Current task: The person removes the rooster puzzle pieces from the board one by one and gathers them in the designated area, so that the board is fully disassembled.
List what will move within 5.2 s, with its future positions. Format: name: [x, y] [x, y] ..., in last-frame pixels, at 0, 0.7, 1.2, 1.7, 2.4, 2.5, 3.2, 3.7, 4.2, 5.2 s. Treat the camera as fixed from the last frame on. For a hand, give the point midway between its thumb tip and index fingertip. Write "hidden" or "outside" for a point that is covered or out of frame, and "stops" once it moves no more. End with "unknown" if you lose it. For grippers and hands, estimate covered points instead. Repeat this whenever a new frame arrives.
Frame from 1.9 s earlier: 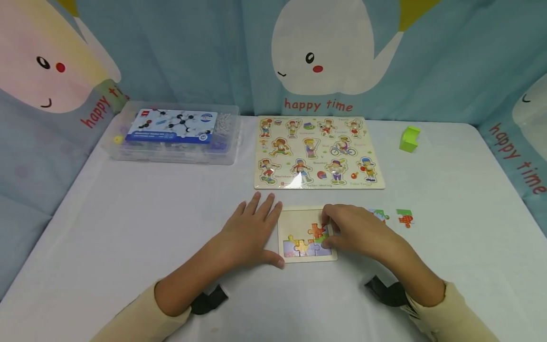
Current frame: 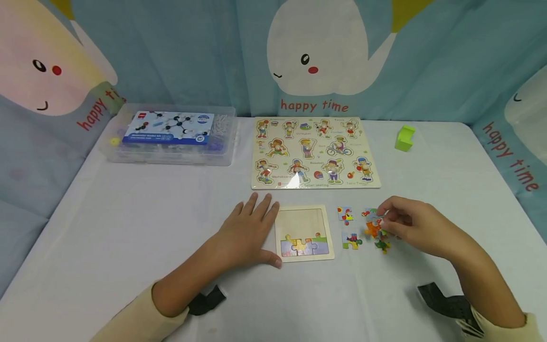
orange and green puzzle piece: [373, 229] [407, 235] stops
purple corner puzzle piece with yellow tab: [288, 247] [288, 247] [288, 247] [288, 247] [288, 247] [288, 247] [288, 247] [288, 246] [289, 246] [337, 249]
right hand: [376, 225] [411, 232] [409, 233] [409, 233] [392, 219] [361, 226] [291, 248] [291, 244] [293, 246] [341, 247]

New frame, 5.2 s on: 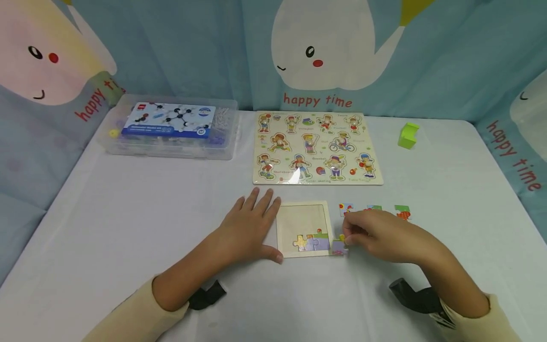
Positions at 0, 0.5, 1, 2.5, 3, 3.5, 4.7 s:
purple corner puzzle piece with yellow tab: [339, 246] [355, 261] [357, 269] stops
yellow and purple puzzle piece: [303, 242] [303, 242] [303, 242] [304, 243] [303, 242] [303, 251] [357, 249]
right hand: [343, 244] [359, 259] [358, 265] [305, 246] [308, 244] [308, 254] [357, 251]

